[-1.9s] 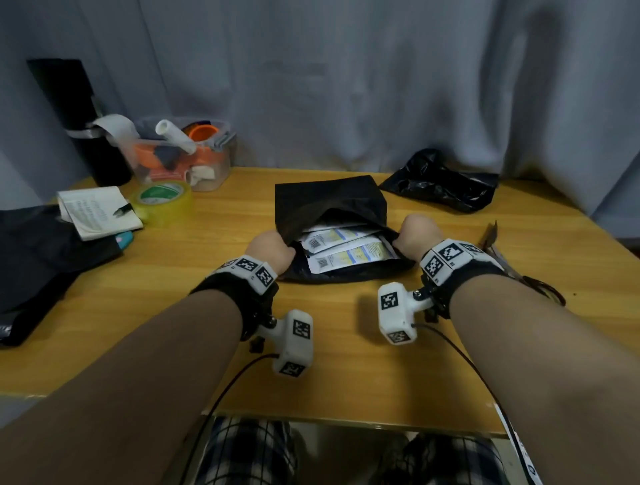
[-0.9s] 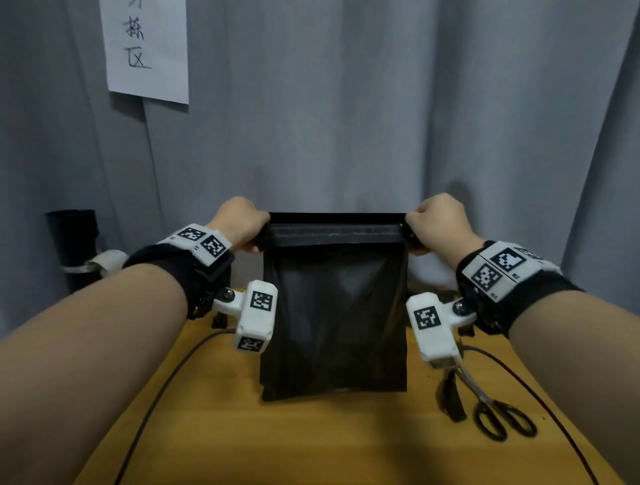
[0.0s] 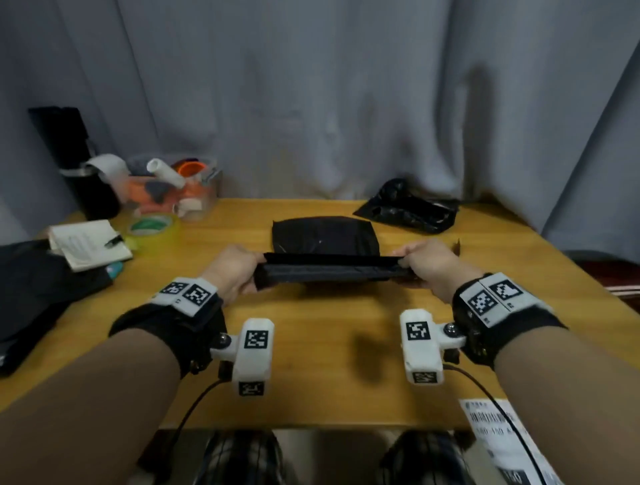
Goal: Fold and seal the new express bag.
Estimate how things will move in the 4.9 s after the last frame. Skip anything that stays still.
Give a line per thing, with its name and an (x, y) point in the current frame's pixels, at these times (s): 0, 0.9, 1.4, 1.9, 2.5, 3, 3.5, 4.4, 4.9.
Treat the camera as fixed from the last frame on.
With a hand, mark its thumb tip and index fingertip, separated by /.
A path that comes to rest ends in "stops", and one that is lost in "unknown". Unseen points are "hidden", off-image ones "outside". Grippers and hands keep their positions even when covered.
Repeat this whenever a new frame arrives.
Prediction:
black express bag: (328, 250) (336, 268) (337, 276) (347, 271) (323, 241) (327, 250) (328, 242) (327, 268) (327, 266)
left hand: (266, 256)/(266, 262) (330, 300)/(328, 276) (305, 296)/(281, 262) (302, 304)/(315, 291) (262, 226)/(270, 226) (265, 234)/(264, 257) (265, 222)/(264, 239) (330, 299)/(323, 271) (331, 309)/(325, 284)
right hand: (402, 261)/(391, 256) (352, 294)/(350, 270) (321, 306)/(315, 291) (345, 328)/(328, 304) (375, 280)/(367, 259) (386, 236)/(385, 255) (392, 225)/(395, 239) (330, 290)/(335, 263) (331, 299)/(339, 274)

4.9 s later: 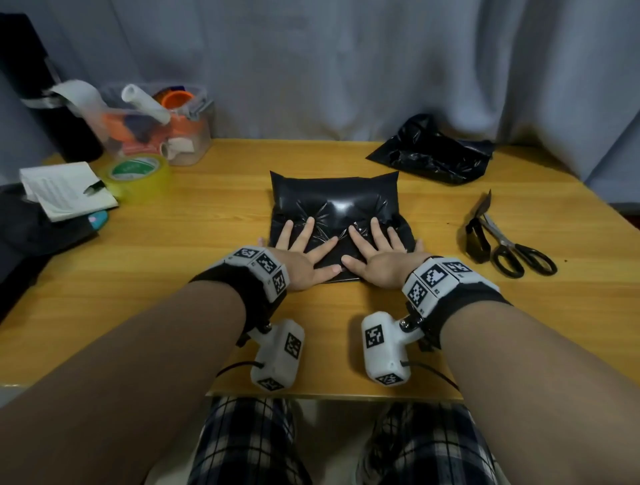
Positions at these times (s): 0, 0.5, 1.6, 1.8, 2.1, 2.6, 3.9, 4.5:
black express bag: (337, 222) (335, 228) (340, 230) (343, 248) (348, 252) (346, 252) (333, 256) (325, 239)
left hand: (341, 271)/(334, 242) (317, 211)/(303, 201) (333, 235)/(324, 216) (339, 237)/(320, 237) (349, 252)/(345, 216) (363, 272)/(340, 235) (280, 234)/(281, 233) (285, 184)/(273, 186)
right hand: (341, 260)/(350, 231) (357, 239)/(369, 214) (339, 248)/(343, 220) (346, 237)/(349, 221) (342, 258)/(361, 226) (348, 240)/(358, 219) (316, 240)/(319, 227) (296, 183)/(303, 177)

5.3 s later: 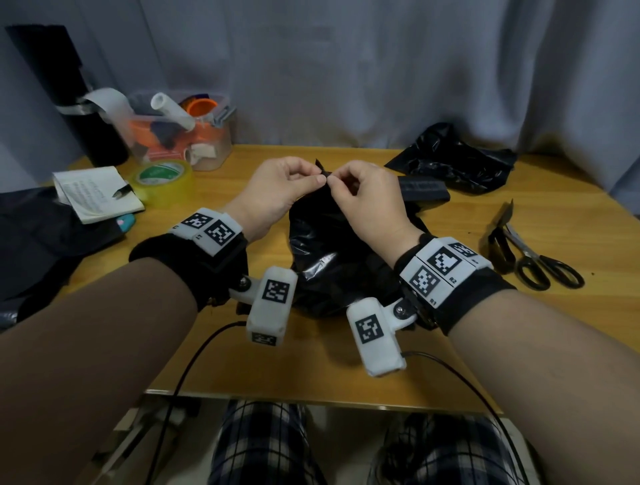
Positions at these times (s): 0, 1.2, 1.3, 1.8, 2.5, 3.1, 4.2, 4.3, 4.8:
black express bag: (345, 245) (346, 236) (347, 235) (350, 236) (361, 228) (358, 229) (362, 227) (363, 228) (367, 235)
clear adhesive liner strip: (410, 188) (413, 184) (410, 181) (393, 168) (371, 151) (399, 150) (388, 106) (401, 107) (412, 162)
left hand: (326, 178)/(324, 177) (313, 173)/(309, 175) (309, 172)/(307, 175) (313, 179)/(311, 175) (325, 157)/(322, 153) (322, 160)/(322, 144) (336, 133)/(330, 144) (330, 139)/(323, 150) (321, 159)/(318, 171)
right hand: (331, 174)/(329, 181) (347, 164)/(345, 169) (356, 162)/(354, 166) (394, 149)/(389, 151) (366, 159)/(374, 119) (323, 171)/(346, 122) (371, 116)/(371, 121) (383, 118)/(385, 122) (424, 157)/(430, 163)

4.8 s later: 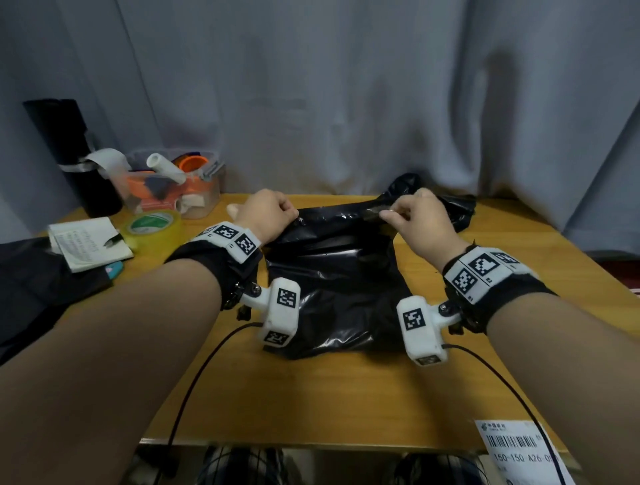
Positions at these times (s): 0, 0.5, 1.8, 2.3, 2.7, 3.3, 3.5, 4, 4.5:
black express bag: (338, 278) (338, 272) (356, 288) (354, 286) (354, 290) stops
black plastic offcut strip: (448, 247) (448, 247) (448, 247) (448, 247) (464, 299) (475, 303) (483, 292) (475, 312) (470, 303)
clear adhesive liner strip: (374, 212) (362, 193) hidden hidden (441, 287) hidden hidden hidden hidden
left hand: (295, 210)/(292, 222) (325, 191)/(317, 189) (348, 221)/(340, 234) (345, 211)/(337, 224) (349, 222)/(340, 231) (353, 226)/(345, 236) (350, 225)/(343, 236) stops
right hand: (383, 208)/(390, 213) (366, 189)/(371, 203) (439, 289)/(449, 291) (439, 239)/(446, 225) (457, 304)/(453, 302) (461, 293)/(465, 286) (444, 302)/(453, 306) (459, 288)/(457, 272) (478, 261)/(475, 252)

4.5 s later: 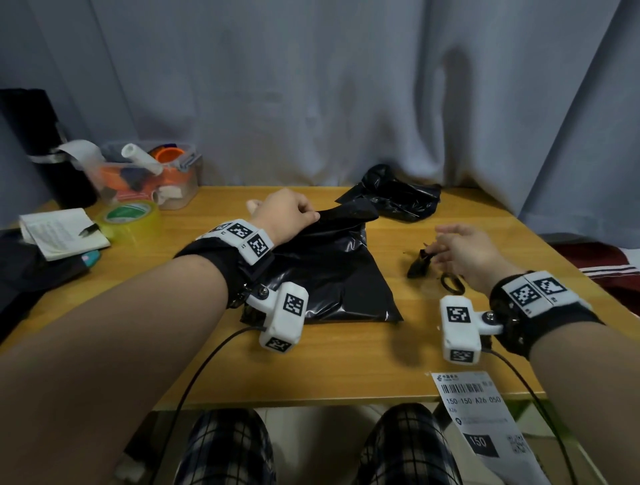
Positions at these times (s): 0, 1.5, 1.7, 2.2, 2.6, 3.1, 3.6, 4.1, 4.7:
black express bag: (325, 268) (319, 280) (320, 279) (318, 279) (317, 281) (323, 280) (314, 278) stops
black plastic offcut strip: (420, 263) hidden (439, 246) stops
left hand: (319, 208)/(313, 219) (305, 243)/(298, 235) (311, 273)/(310, 251) (291, 251)/(290, 256) (273, 270)/(277, 274) (311, 241)/(309, 231) (332, 277)/(325, 262) (292, 284)/(263, 274) (328, 282)/(312, 263)
right hand: (437, 237)/(436, 230) (342, 239)/(341, 225) (339, 270)/(331, 247) (352, 265)/(341, 253) (366, 262)/(362, 265) (366, 245)/(361, 224) (333, 282)/(332, 263) (356, 278)/(376, 277) (352, 269)/(344, 265)

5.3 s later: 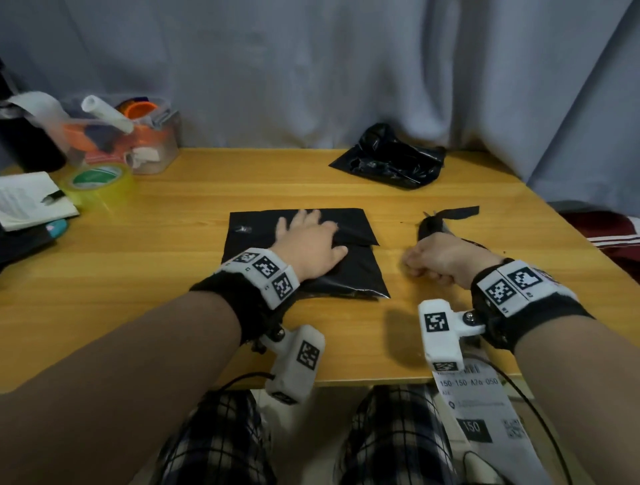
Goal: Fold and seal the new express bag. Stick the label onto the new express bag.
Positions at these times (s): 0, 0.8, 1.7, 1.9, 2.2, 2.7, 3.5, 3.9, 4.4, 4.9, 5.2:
black express bag: (302, 254) (293, 254) (295, 257) (287, 259) (294, 258) (293, 261) (305, 272) (306, 282) (307, 286) (302, 255) (299, 243)
white shipping label: (482, 412) (482, 412) (482, 412) (482, 412) (482, 412) (482, 412) (482, 412) (478, 404) (489, 387) (435, 265) (402, 224)
left hand: (346, 246)/(335, 227) (414, 259)/(415, 250) (274, 252)/(266, 238) (256, 242)/(239, 228) (293, 253)/(273, 240) (323, 253)/(309, 238) (407, 318)/(414, 305) (421, 330)/(426, 319) (423, 316)/(428, 309) (329, 256)/(310, 236) (332, 261)/(322, 239)
right hand: (412, 262)/(406, 269) (475, 181)/(472, 174) (335, 255)/(348, 246) (326, 229)/(336, 214) (322, 260)/(339, 246) (332, 275)/(349, 254) (493, 343)/(497, 339) (490, 369)/(514, 397) (481, 359)/(497, 369) (450, 246)/(452, 246) (410, 219)/(418, 207)

